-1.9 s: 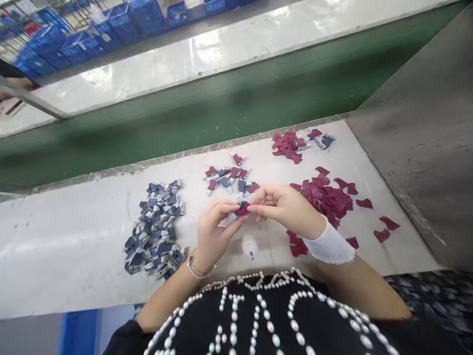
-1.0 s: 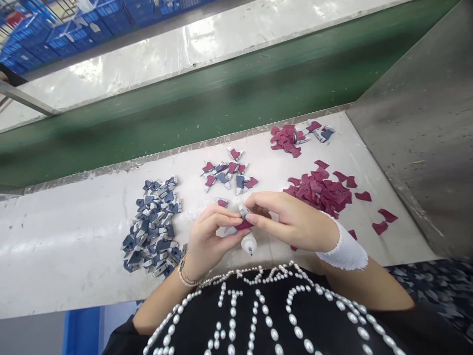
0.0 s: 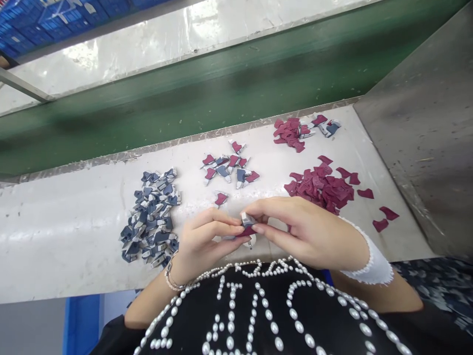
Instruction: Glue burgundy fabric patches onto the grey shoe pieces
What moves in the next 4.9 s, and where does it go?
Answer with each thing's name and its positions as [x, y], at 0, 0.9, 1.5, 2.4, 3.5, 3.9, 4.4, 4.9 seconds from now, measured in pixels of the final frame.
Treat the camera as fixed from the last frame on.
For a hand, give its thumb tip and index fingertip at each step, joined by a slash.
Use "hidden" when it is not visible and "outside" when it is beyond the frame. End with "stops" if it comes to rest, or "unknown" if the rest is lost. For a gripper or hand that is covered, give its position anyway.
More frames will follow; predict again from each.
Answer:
grey shoe piece with burgundy patch: [247, 225] [239, 230] [239, 237] [241, 237] [241, 240] [240, 238] [236, 232] [237, 232]
left hand: [247, 240]/[243, 233] [242, 240]/[243, 223] [240, 246]/[240, 231] [242, 251]/[242, 233] [243, 257]/[241, 236] [242, 253]/[240, 232] [236, 244]/[230, 229] [239, 242]/[228, 236]
right hand: [257, 226]/[247, 229] [249, 230]/[241, 230] [248, 245]/[241, 239] [256, 239]/[248, 241] [254, 244]/[244, 243] [252, 241]/[243, 243] [246, 244]/[230, 230] [254, 238]/[223, 222]

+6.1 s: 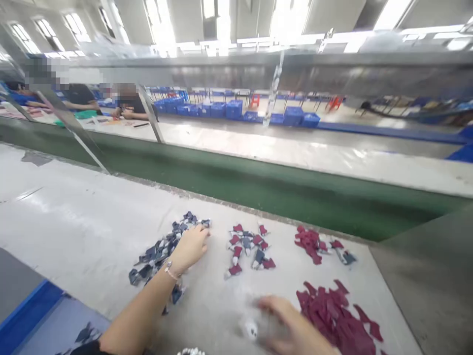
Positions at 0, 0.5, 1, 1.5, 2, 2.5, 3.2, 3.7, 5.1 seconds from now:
clear plastic glue bottle: [250, 328] [265, 324] [283, 320] [306, 314] [294, 316] [289, 316] [286, 318] [287, 319] [295, 342]
grey shoe piece: hidden [206, 253] [231, 256] [255, 298] [257, 303] [255, 302] [253, 302] [254, 298] [256, 302]
left hand: [208, 246]/[215, 240] [199, 260]/[209, 252] [228, 257]/[231, 256] [265, 319]/[257, 292] [264, 325]/[262, 296] [263, 325]/[261, 297] [262, 323]/[259, 297] [262, 320]/[260, 296] [256, 321]/[260, 297]
right hand: [261, 327]/[257, 306] [226, 271]/[223, 260] unknown

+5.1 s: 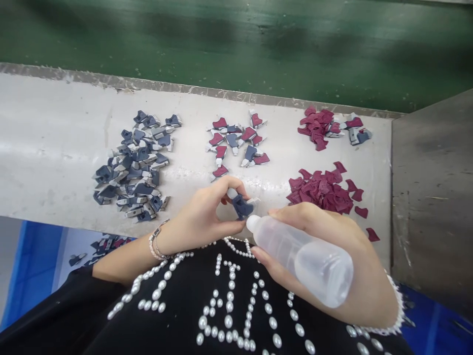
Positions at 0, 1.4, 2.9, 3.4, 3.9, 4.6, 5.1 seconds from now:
clear plastic glue bottle: [302, 257] [303, 251] [256, 210] stops
grey shoe piece: [241, 204] [239, 202] [212, 180] [224, 184] [229, 182] [234, 170] [240, 173]
burgundy fabric patch: hidden hidden hidden [297, 179] [293, 176] [251, 187] [256, 181]
left hand: [241, 219]/[246, 200] [242, 215]/[242, 196] [225, 192]/[213, 175] [233, 195]/[222, 180] [234, 191]/[227, 180] [243, 176]/[231, 167] [244, 180]/[237, 170]
right hand: [258, 248]/[278, 242] [261, 240]/[272, 230] [249, 220]/[241, 204] [288, 179]/[288, 173] [288, 177]/[290, 180] [256, 192]/[258, 191] [264, 180]/[258, 176]

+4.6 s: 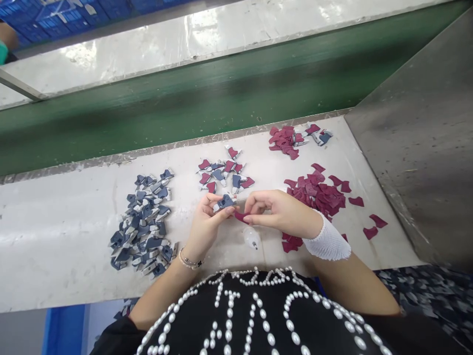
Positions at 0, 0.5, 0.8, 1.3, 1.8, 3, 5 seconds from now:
grey shoe piece: [225, 203] [230, 204] [230, 204] [232, 203] [233, 205] [229, 224] [221, 193]
burgundy fabric patch: [241, 216] [242, 209] [237, 208] [237, 206] [235, 208] [231, 224] [222, 192]
left hand: [232, 207]/[222, 201] [235, 210]/[227, 203] [236, 210]/[227, 204] [237, 213]/[230, 204] [235, 214]/[233, 207] [233, 232]/[229, 222] [191, 289]/[194, 276]
right hand: [246, 219]/[247, 218] [248, 208]/[242, 205] [240, 207]/[246, 206] [240, 205]/[247, 206] [238, 208]/[249, 207] [233, 213]/[238, 221] [237, 208]/[235, 200]

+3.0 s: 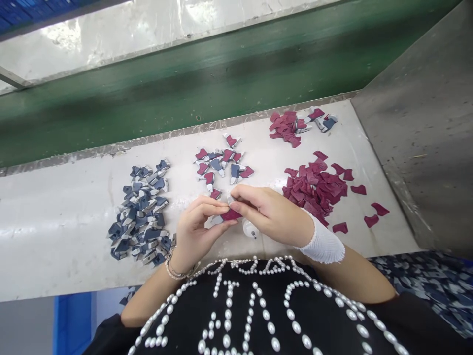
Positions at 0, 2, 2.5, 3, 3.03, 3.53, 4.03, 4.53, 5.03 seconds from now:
clear plastic glue bottle: [251, 229] [251, 229] [251, 229] [243, 228] [242, 226] [253, 233] [274, 222] [265, 229] [271, 235]
grey shoe piece: [228, 214] [221, 183] stops
burgundy fabric patch: [231, 214] [221, 182] stops
grey shoe piece: hidden hidden hidden hidden hidden [171, 203] [229, 222] [228, 221] [211, 218]
left hand: [232, 222]/[227, 212] [191, 278]/[194, 265] unknown
right hand: [231, 203]/[237, 211] [236, 198]/[234, 190] [251, 212]/[247, 202] [240, 240]/[233, 222] [240, 239]/[232, 220] [260, 246]/[239, 222] [283, 241]/[263, 225] [261, 253]/[247, 228] unknown

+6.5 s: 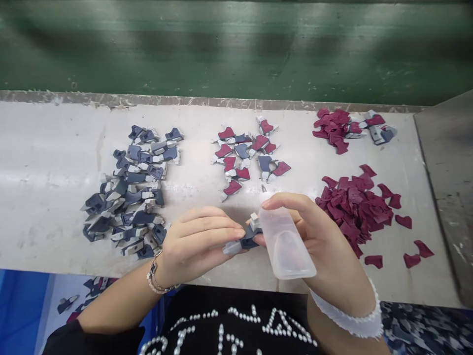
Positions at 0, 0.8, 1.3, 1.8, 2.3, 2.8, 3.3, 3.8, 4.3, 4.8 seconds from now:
clear plastic glue bottle: [285, 240] [320, 263] [301, 258] [303, 264] [292, 267] [295, 268] [291, 267] [296, 270] [303, 279] [301, 279]
grey shoe piece: [246, 237] [239, 222] [238, 226] [237, 225] stops
left hand: [240, 246]/[253, 233] [249, 241]/[242, 203] [252, 248]/[240, 213] [249, 243]/[239, 213] [246, 241]/[237, 210] [243, 241]/[237, 204] [241, 243]/[241, 205] [241, 241]/[239, 204] [244, 239]/[240, 201] [240, 241]/[242, 203]
right hand: [257, 237]/[262, 210] [266, 255]/[278, 225] [252, 249]/[268, 228] [250, 249]/[261, 227] [246, 254]/[257, 235] [244, 259]/[258, 237] [244, 261]/[258, 236] [248, 263]/[261, 241] [251, 267]/[273, 260] [250, 265]/[270, 257]

